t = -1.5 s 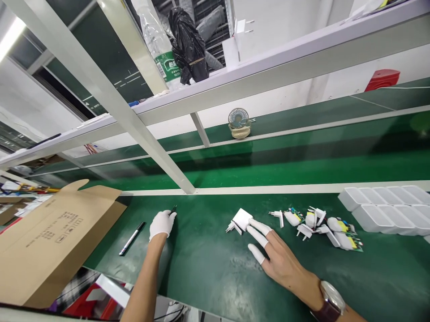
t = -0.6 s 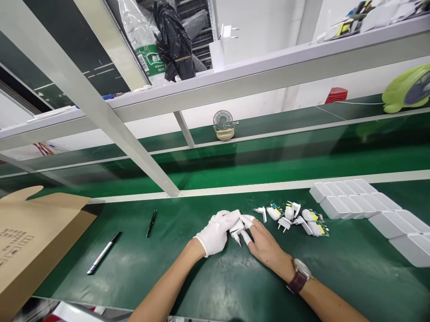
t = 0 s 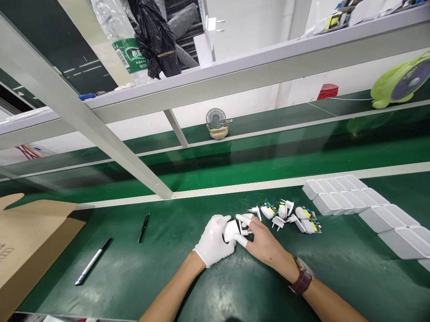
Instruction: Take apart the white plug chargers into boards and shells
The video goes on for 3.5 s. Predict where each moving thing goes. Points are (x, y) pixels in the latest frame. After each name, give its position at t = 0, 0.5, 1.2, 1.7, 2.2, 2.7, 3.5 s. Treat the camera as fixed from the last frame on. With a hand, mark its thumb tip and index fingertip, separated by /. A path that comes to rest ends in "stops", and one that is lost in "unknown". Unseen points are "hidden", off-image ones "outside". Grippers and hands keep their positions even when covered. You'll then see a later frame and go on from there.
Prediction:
white charger shell: (231, 230) (227, 227) (224, 222) (228, 220) (231, 218) (231, 227) (232, 232)
charger board with white plug cap: (243, 230) (238, 227) (226, 231) (228, 227) (230, 223) (226, 228) (227, 234)
right hand: (239, 235)/(237, 217) (241, 235)/(237, 218) (234, 246)/(232, 221) (232, 226)/(226, 209) (233, 234)/(231, 208) (233, 239)/(231, 215) (237, 242)/(233, 221)

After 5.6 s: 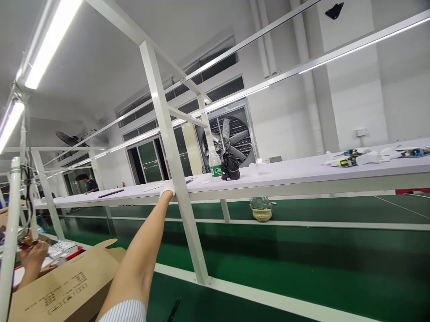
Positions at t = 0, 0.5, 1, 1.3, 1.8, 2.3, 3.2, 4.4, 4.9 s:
blue-handled pliers: hidden (163, 193) (255, 311) outside outside outside outside outside outside

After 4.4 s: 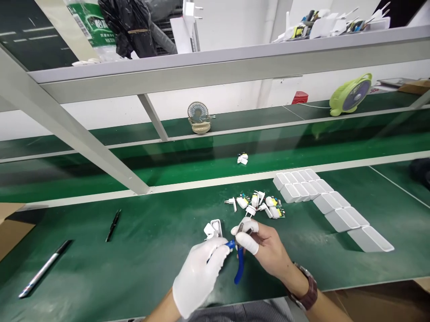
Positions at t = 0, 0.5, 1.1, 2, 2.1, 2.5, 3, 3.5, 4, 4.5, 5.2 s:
white charger shell: (216, 229) (216, 229) (216, 229) (216, 229) (216, 229) (216, 229) (216, 230) (231, 238) (228, 250) (229, 266) (228, 273)
charger board with white plug cap: (210, 232) (210, 232) (210, 232) (210, 232) (210, 232) (210, 232) (212, 232) (243, 240) (242, 252) (238, 258) (235, 267)
blue-handled pliers: (239, 243) (218, 231) (234, 237) (294, 239) (294, 240) (299, 243) (270, 239) (260, 244) (264, 256) (258, 263) (248, 259)
charger board with white plug cap: (243, 159) (243, 159) (243, 159) (265, 189) (266, 190) (270, 195) stops
left hand: (226, 246)/(226, 264) (205, 222)/(215, 227) (228, 221)/(240, 221) unknown
right hand: (237, 238)/(241, 245) (230, 246)/(221, 231) (228, 243)/(228, 240) (303, 244)/(286, 243) (304, 245)/(286, 244) (309, 247)/(292, 249) (265, 245)/(264, 231) (243, 248)/(244, 231) (245, 261)/(252, 250) (268, 253)/(254, 244) (262, 263)/(274, 271)

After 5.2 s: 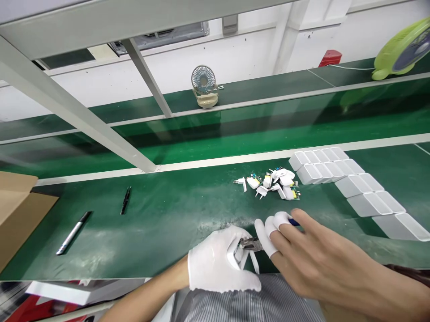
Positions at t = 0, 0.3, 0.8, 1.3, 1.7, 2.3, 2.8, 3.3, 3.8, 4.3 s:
white charger shell: (237, 253) (237, 255) (236, 252) (238, 251) (238, 251) (236, 251) (235, 252) (239, 255) (240, 262) hidden
charger board with white plug cap: (246, 251) (246, 253) (245, 250) (246, 248) (247, 249) (245, 250) (245, 250) (248, 252) (248, 259) (247, 271)
blue-handled pliers: (259, 242) (260, 244) (259, 241) (262, 237) (263, 237) (259, 241) (256, 243) (255, 247) (256, 254) (254, 266)
left hand: (264, 277)/(253, 256) (261, 293)/(249, 264) (261, 291)/(249, 260) (261, 287)/(247, 241) (263, 286)/(250, 247) (262, 290)/(252, 243) (260, 290)/(252, 246) (259, 298)/(244, 251) (263, 297)/(247, 268) unknown
right hand: (276, 248)/(289, 256) (276, 248)/(291, 259) (273, 243)/(286, 252) (281, 231)/(282, 236) (276, 229)/(266, 224) (272, 239)/(277, 244) (269, 245)/(280, 254) (269, 248)/(285, 258) (271, 255)/(287, 264) (277, 262)/(292, 271)

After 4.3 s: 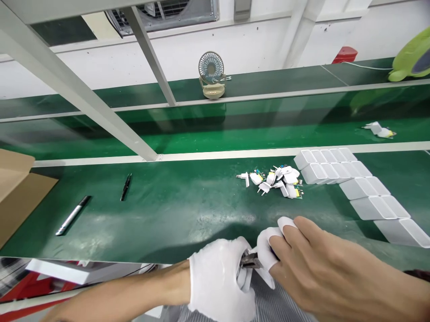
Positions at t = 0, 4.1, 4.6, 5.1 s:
white charger shell: hidden (247, 298) (232, 271) (222, 252)
charger board with white plug cap: (251, 265) (259, 298) (223, 265) (230, 251)
blue-handled pliers: (257, 259) hidden hidden (275, 238)

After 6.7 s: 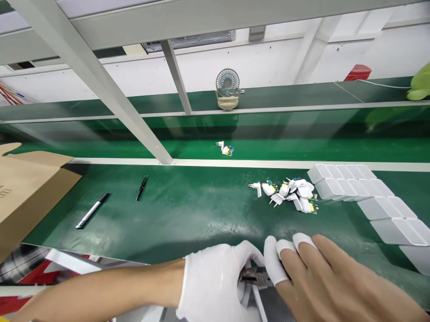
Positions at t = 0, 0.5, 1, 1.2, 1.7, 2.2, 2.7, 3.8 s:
white charger shell: (243, 288) (233, 253) (227, 229) (223, 214) (222, 215) (222, 215) (222, 215) hidden
charger board with white plug cap: (253, 286) (276, 230) (288, 201) (269, 214) (255, 216) (254, 215) (253, 213) (248, 216)
blue-handled pliers: (263, 278) (299, 232) (319, 206) (295, 221) (276, 225) (275, 225) (273, 224) (287, 228)
charger board with white plug cap: (225, 148) (225, 148) (225, 148) (225, 148) (188, 148) (195, 145) hidden (282, 188)
left hand: (254, 315)/(261, 270) (247, 296)/(249, 286) (229, 243)/(236, 206) (230, 227)/(234, 196) (191, 154)/(188, 145) (193, 144)/(190, 144) unknown

